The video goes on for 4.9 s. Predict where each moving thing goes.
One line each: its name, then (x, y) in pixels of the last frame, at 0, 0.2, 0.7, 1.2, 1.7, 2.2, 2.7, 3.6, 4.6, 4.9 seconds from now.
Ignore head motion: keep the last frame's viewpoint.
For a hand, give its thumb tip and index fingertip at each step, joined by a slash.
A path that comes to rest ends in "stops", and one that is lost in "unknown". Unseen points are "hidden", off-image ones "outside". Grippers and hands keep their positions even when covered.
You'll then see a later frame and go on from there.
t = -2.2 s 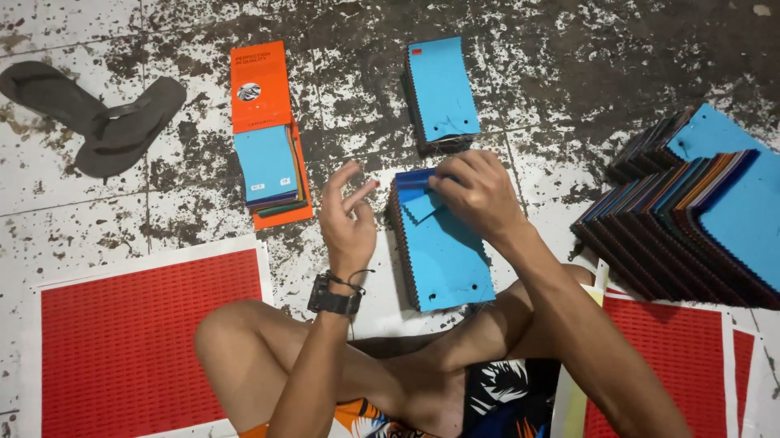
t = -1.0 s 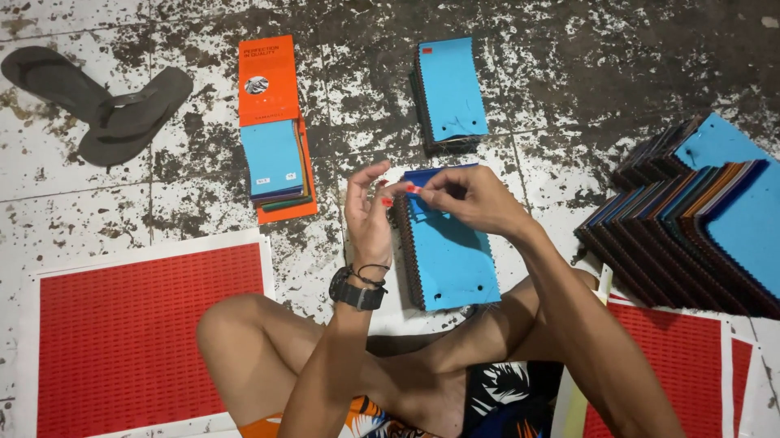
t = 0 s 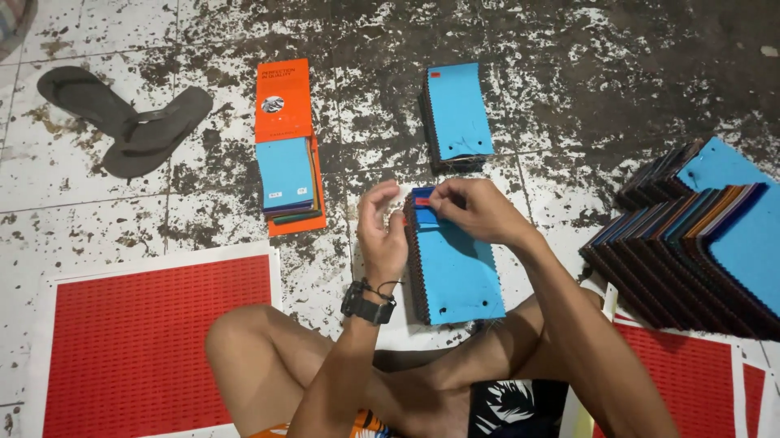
small red sticker: hidden hidden hidden hidden (405, 210) (426, 209) (422, 197) (422, 194) hidden hidden
small red sticker: (403, 220) hidden hidden hidden (376, 217) (398, 214) hidden hidden (424, 221) (426, 220)
left hand: (395, 211)/(396, 186) (386, 216)/(401, 199) (391, 207)/(416, 200) (397, 209)/(416, 200) (373, 209)/(371, 174) (394, 205)/(395, 173) (385, 216)/(407, 203) (399, 211)/(421, 201) (427, 201)/(415, 173) (425, 199)/(411, 175)
right hand: (433, 209)/(432, 211) (431, 201)/(430, 206) (434, 204)/(436, 206) (441, 191)/(445, 193) (445, 235)/(443, 225) (437, 216)/(434, 216) (433, 199)/(431, 203) (447, 195)/(448, 187) (436, 220)/(429, 219) (433, 220)/(430, 222)

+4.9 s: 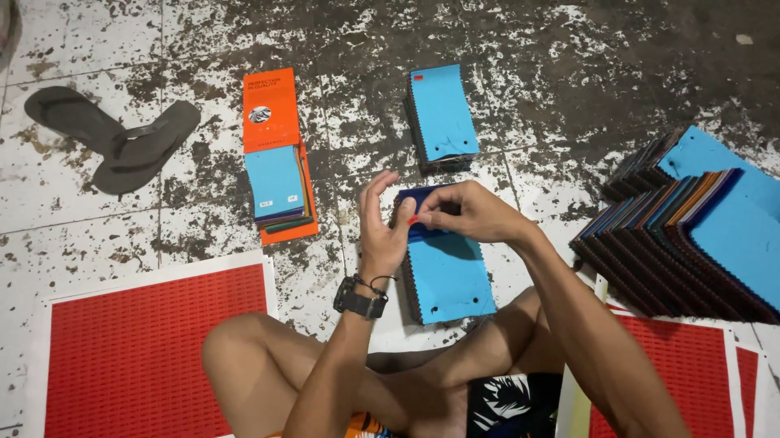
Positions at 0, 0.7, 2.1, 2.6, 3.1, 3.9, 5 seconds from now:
small red sticker: (413, 219) (413, 201) (412, 196) hidden hidden hidden hidden
red sticker sheet with exposed yellow backing: (658, 376) (658, 376) (658, 376) (658, 376) (658, 376) (658, 376) (694, 401)
left hand: (410, 199)/(396, 176) (400, 211)/(397, 201) (396, 214)/(395, 198) (391, 234)/(414, 215) (396, 246)/(416, 239) (428, 256)/(429, 232) (584, 364)/(603, 338)
right hand: (419, 218)/(417, 221) (424, 203)/(423, 205) (439, 186)/(453, 197) (462, 222)/(439, 199) (468, 290)/(457, 278) (494, 330)/(492, 299) (597, 342)/(608, 337)

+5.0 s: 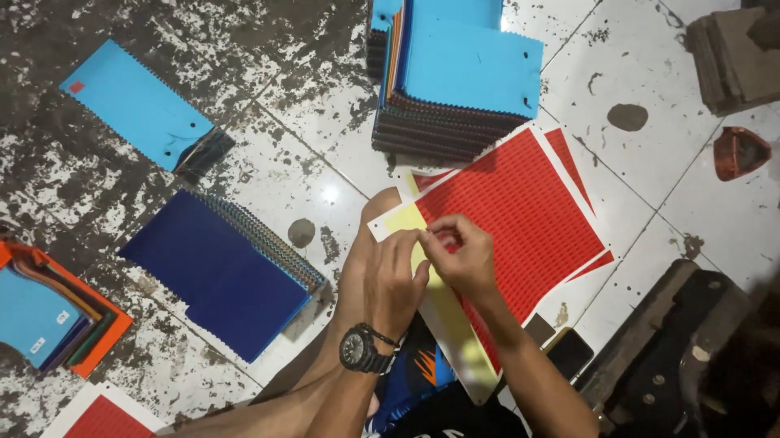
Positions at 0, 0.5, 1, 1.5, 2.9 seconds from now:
left hand: (423, 261)/(419, 233) (431, 260)/(428, 237) (422, 257)/(409, 222) (427, 246)/(400, 218) (437, 261)/(408, 219)
right hand: (421, 235)/(427, 224) (439, 264)/(429, 233) (430, 244)/(435, 230) (427, 241)/(428, 234) (426, 252)/(434, 238)

